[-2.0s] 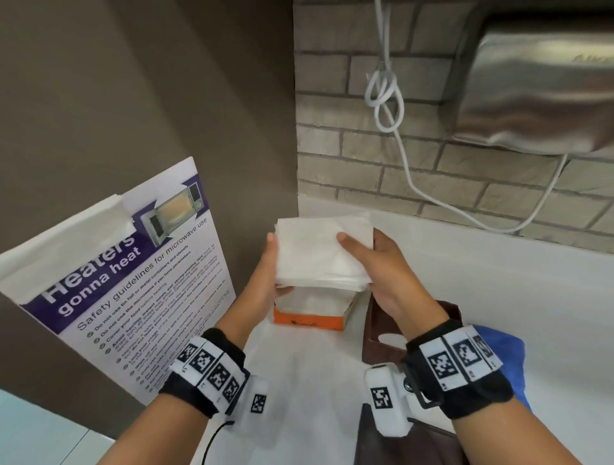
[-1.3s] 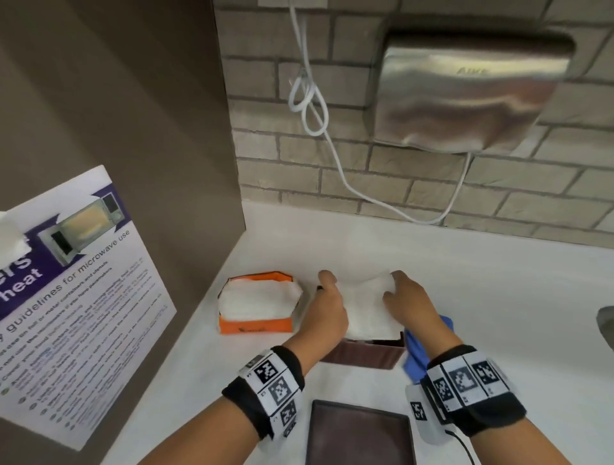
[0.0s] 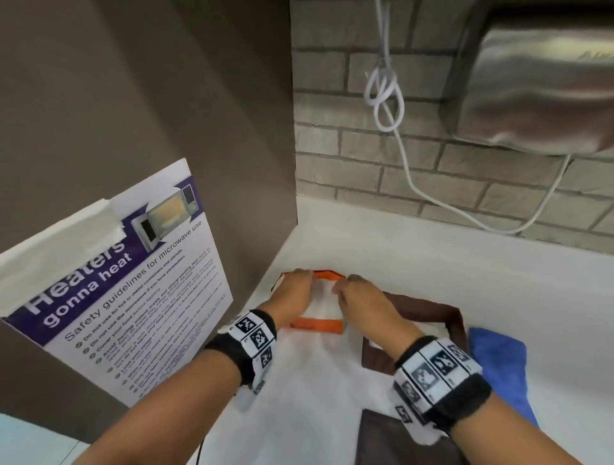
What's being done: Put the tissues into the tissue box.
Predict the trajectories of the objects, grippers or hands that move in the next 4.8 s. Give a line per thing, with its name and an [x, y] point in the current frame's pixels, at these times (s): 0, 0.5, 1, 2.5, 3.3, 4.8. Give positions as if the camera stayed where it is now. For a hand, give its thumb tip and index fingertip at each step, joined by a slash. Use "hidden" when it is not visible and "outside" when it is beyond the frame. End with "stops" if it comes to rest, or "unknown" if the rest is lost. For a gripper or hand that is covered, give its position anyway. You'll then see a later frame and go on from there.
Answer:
stack of white tissues: [322, 300] [310, 298] [307, 298] [337, 256] [346, 267] [349, 270]
left hand: [311, 287]/[316, 284] [304, 307]/[303, 287] [303, 309]/[303, 280] [314, 244]/[308, 238] [331, 255]/[306, 241] [332, 280]/[321, 263]
right hand: [345, 295]/[336, 289] [322, 300]/[326, 284] [322, 304]/[327, 284] [363, 247]/[358, 238] [380, 247]/[378, 238] [373, 264]/[384, 256]

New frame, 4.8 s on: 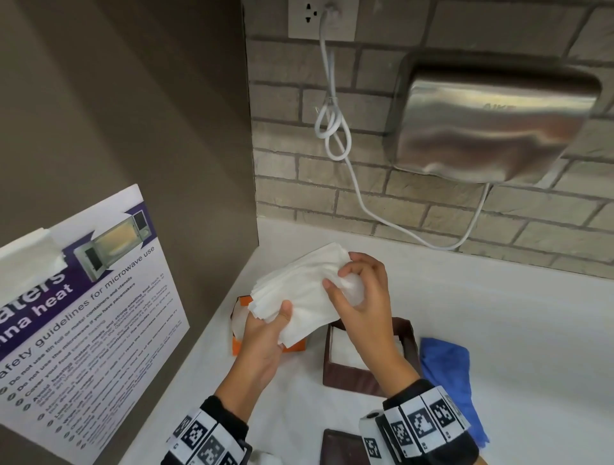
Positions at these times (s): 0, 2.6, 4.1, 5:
stack of white tissues: [305, 290] [343, 336] [343, 336] hidden
stack of white tissues: [242, 324] [269, 324] [294, 279] [380, 332]
left hand: [290, 301]/[280, 285] [256, 310]/[265, 314] [271, 263]/[272, 264] [348, 323]/[336, 294]
right hand: [327, 284]/[337, 275] [274, 316]/[283, 323] [313, 264]/[316, 263] [402, 323]/[409, 323]

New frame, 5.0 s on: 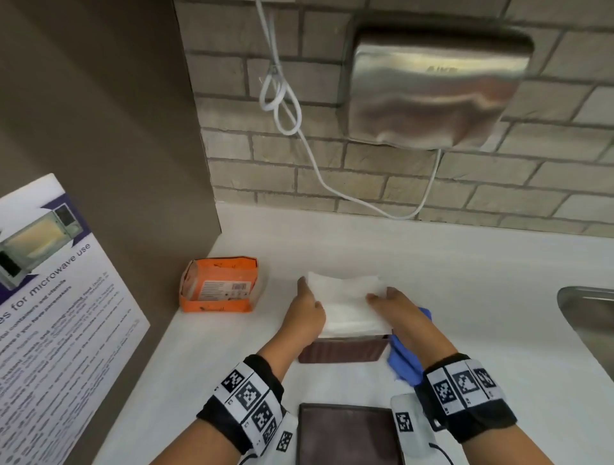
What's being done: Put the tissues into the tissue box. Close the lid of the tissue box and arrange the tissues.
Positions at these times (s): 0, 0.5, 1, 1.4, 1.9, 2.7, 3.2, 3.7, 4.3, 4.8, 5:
stack of white tissues: [346, 305] [343, 311] [345, 320] [343, 323] [347, 317] [342, 315] [342, 315] [342, 315] hidden hidden hidden
flat brown tissue box lid: [347, 437] [347, 437] [347, 437] [347, 437] [347, 437] [347, 437] [346, 448] [336, 414] [344, 308] stops
left hand: [315, 300]/[302, 273] [314, 312]/[304, 273] [333, 307]/[336, 285] [321, 321]/[327, 295] [316, 328]/[326, 293] [328, 341]/[320, 317] [329, 422]/[337, 395] [304, 419]/[314, 403] [309, 291]/[311, 292] [300, 287]/[300, 291] [301, 288]/[300, 290]
right hand: [367, 293]/[374, 293] [359, 306]/[371, 290] [364, 323]/[339, 290] [353, 328]/[339, 295] [374, 326]/[362, 304] [363, 331]/[378, 346] outside [363, 427]/[358, 416] [378, 299]/[378, 303] [371, 299]/[373, 296] [370, 300]/[373, 294]

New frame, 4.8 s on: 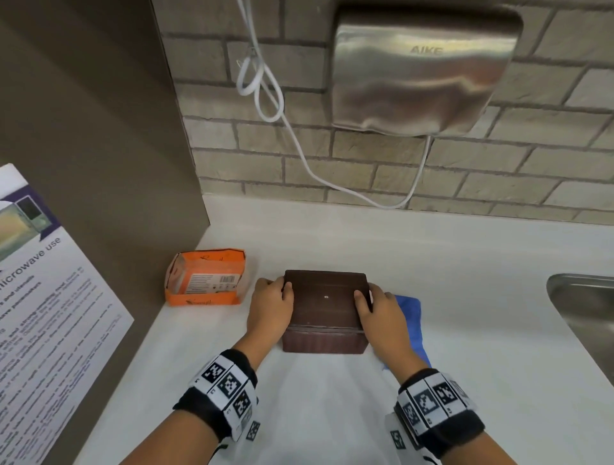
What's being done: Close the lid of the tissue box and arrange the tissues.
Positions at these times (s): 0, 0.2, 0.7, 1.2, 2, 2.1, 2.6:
brown woven tissue box: [325, 337] [324, 335] [325, 327] [322, 334] [315, 306] [324, 310] [327, 314]
flat brown tissue box lid: [326, 299] [327, 299] [327, 303] [326, 301] [327, 329] [332, 340] hidden
left hand: [287, 279]/[287, 283] [288, 280]/[288, 282] [302, 285]/[285, 277] [308, 286]/[303, 295] [314, 315]/[273, 264] [324, 341]/[290, 262] [308, 391]/[291, 295]
right hand: [358, 290]/[361, 286] [357, 291]/[361, 284] [355, 294]/[369, 279] [354, 292]/[362, 312] [379, 284]/[341, 302] [385, 281]/[343, 309] [363, 295]/[347, 294]

